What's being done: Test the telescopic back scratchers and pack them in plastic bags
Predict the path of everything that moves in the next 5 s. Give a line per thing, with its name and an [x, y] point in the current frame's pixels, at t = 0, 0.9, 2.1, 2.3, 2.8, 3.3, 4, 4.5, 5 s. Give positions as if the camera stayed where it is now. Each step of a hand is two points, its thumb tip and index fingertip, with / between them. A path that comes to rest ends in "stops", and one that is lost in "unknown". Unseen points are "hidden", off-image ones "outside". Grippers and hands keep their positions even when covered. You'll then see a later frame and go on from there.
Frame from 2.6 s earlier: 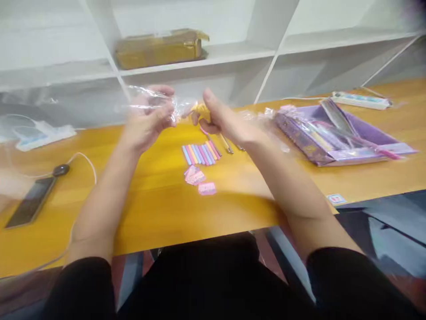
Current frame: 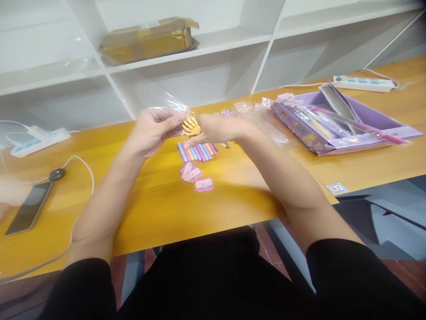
yellow hand-shaped back scratcher: [192, 127] [186, 116] [174, 108] [176, 109] [174, 107] [133, 82] [157, 100] [171, 108] [177, 110]
clear plastic bag: [172, 108] [153, 100] [99, 76] [106, 72] [112, 62] [83, 58] [134, 66] [163, 87] [169, 108]
left hand: [187, 115]/[185, 122] [175, 100]/[169, 109] [181, 103]/[180, 112] [184, 109]/[181, 114] [189, 112]/[187, 119] [146, 77]/[146, 86] [168, 89]/[169, 109] [174, 91]/[179, 117] [181, 101]/[183, 120]
right hand: [181, 153]/[195, 138] [170, 129]/[187, 124] [173, 111]/[193, 131] [173, 111]/[191, 131] [170, 111]/[185, 132] [185, 133]/[200, 141] [177, 149]/[183, 125] [169, 149]/[153, 96] [171, 108]/[159, 103]

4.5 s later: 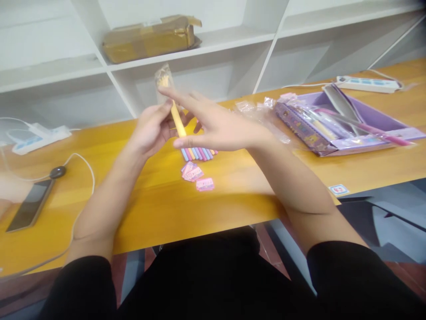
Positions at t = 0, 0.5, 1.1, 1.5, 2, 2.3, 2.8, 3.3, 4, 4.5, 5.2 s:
yellow hand-shaped back scratcher: [173, 107] [179, 109] [181, 112] [182, 109] [192, 83] [187, 90] [182, 90] [190, 80] [191, 84] [188, 64] [193, 54]
clear plastic bag: [165, 85] [171, 107] [177, 112] [177, 109] [188, 82] [181, 92] [180, 81] [190, 75] [192, 77] [187, 58] [190, 50]
left hand: [176, 89]/[180, 116] [183, 100]/[185, 119] [191, 112]/[183, 137] [189, 112]/[179, 138] [178, 111]/[176, 107] [182, 123]/[179, 96] [179, 107]/[181, 106] [182, 103]/[176, 114] [186, 108]/[169, 111] [185, 105]/[171, 95] [172, 97]/[164, 101]
right hand: [170, 147]/[154, 94] [173, 107]/[160, 101] unknown

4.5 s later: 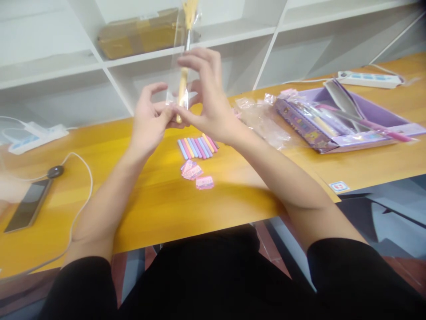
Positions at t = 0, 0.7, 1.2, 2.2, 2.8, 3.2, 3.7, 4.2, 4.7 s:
yellow hand-shaped back scratcher: [186, 59] [191, 48] [178, 48] [168, 64] [169, 47] [167, 41] [150, 105] [160, 160] [160, 163]
clear plastic bag: [185, 52] [188, 43] [174, 42] [163, 58] [165, 44] [164, 40] [142, 87] [154, 146] [155, 149]
left hand: [183, 102]/[169, 91] [170, 93]/[162, 98] [167, 96]/[166, 108] [177, 100]/[164, 105] [173, 97]/[165, 103] [171, 109]/[174, 123] [139, 85]/[138, 79] [150, 107]/[143, 92] [159, 130]/[154, 114]
right hand: [166, 112]/[169, 69] [166, 113]/[183, 109] [161, 110]/[190, 119] [169, 101]/[187, 114] [169, 99]/[184, 120] [173, 96]/[178, 122] [171, 163]/[190, 162] [177, 196]/[184, 197] [194, 171]/[186, 161]

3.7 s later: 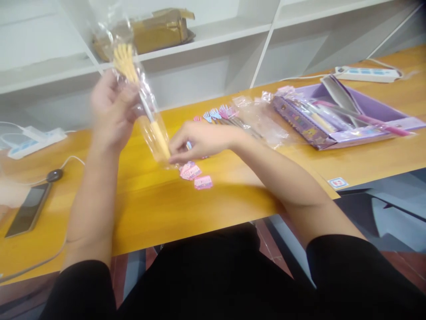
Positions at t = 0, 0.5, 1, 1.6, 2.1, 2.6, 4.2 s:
yellow hand-shaped back scratcher: [146, 107] [158, 161] [157, 165] [158, 164] [157, 165] [158, 168] [166, 177]
clear plastic bag: [136, 89] [152, 147] [153, 151] [154, 149] [151, 149] [150, 143] [160, 163]
pink printed label card: hidden hidden hidden [188, 168] [188, 166] [177, 73] [152, 134]
left hand: [134, 87]/[133, 81] [145, 109]/[138, 94] [155, 131]/[150, 116] [151, 119]/[145, 109] [150, 117]/[146, 108] [155, 96]/[147, 92] [136, 114]/[164, 91]
right hand: [168, 164]/[187, 163] [176, 197]/[183, 197] [193, 171]/[185, 161] [191, 167]/[183, 162] [190, 165]/[189, 165] [181, 82]/[181, 83] unknown

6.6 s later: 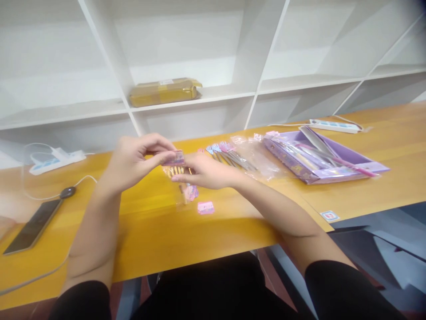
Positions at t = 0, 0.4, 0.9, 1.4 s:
pink printed label card: [173, 158] [172, 157] [172, 162] [168, 168]
left hand: [175, 154]/[173, 155] [177, 162]/[174, 164] [176, 166]/[173, 168] [165, 169]/[169, 170]
right hand: [169, 179]/[167, 177] [172, 162]/[189, 164] [173, 165]/[191, 170] [177, 187]/[181, 177]

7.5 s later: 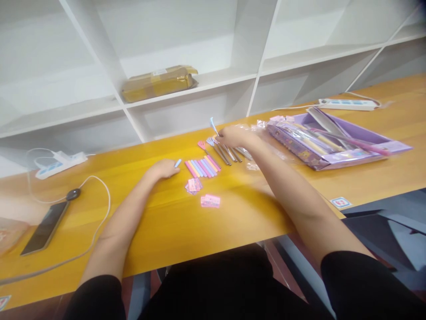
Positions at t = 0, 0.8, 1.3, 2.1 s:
blue hand-shaped back scratcher: [217, 132] [219, 109] [214, 110] [205, 104]
light blue handle grip: [177, 164] [172, 132] [170, 129] [158, 124]
left hand: [180, 173]/[177, 168] [166, 134]/[170, 136] [163, 131]/[168, 134] [154, 127]/[157, 131]
right hand: [218, 138]/[222, 144] [219, 92]/[220, 105] [218, 84]/[218, 105] [239, 76]/[239, 71]

